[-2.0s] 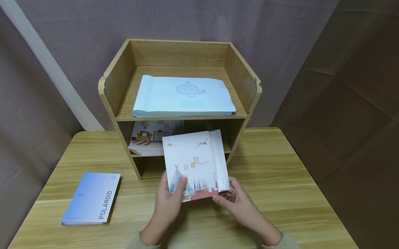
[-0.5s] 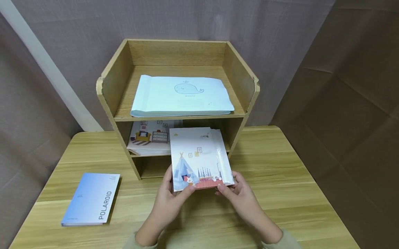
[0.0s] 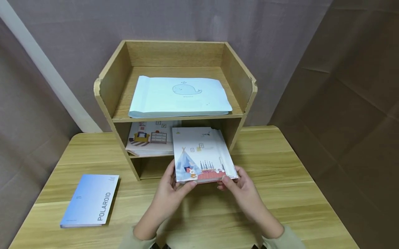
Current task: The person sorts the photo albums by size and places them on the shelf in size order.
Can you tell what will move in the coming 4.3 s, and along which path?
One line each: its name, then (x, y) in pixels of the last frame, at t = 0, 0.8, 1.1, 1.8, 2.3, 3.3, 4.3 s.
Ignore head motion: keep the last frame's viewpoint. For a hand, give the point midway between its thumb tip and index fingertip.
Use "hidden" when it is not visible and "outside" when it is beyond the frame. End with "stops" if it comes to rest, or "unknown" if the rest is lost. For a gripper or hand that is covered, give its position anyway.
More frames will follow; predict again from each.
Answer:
white photo album with tent illustration: (203, 154) (203, 148) (202, 145) (201, 144) (200, 140) (199, 137) (200, 137)
left hand: (195, 168) (194, 164) (195, 162) (194, 161) (195, 160) (195, 157) (173, 179)
right hand: (230, 173) (229, 167) (229, 163) (227, 162) (227, 156) (228, 154) (204, 172)

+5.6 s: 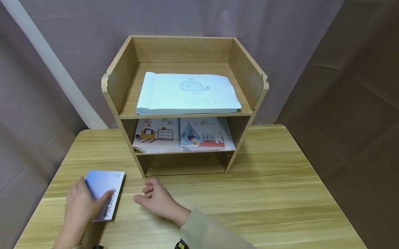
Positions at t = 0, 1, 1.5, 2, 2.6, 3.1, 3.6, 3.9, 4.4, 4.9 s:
blue Polaroid photo album: (100, 195) (111, 199) (117, 200) (120, 201) (140, 202) (168, 193) (181, 190) (177, 185) (178, 182) (180, 176)
left hand: (104, 184) (114, 187) (117, 187) (117, 188) (129, 194) (158, 183) (172, 177) (167, 174) (167, 171) (172, 176)
right hand: (148, 188) (142, 189) (143, 190) (145, 192) (161, 186) (189, 178) (203, 181) (199, 187) (198, 191) (199, 185)

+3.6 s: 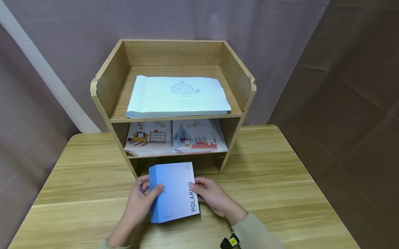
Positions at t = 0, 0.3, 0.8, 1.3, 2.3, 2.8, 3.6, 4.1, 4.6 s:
blue Polaroid photo album: (174, 192) (169, 187) (170, 184) (172, 177) (169, 174) (166, 173) (160, 170) (159, 168) (159, 166)
left hand: (166, 179) (160, 177) (160, 173) (165, 178) (163, 184) (158, 183) (154, 181) (153, 179) (155, 177)
right hand: (196, 183) (193, 189) (192, 193) (193, 187) (188, 184) (184, 185) (179, 182) (178, 180) (177, 178)

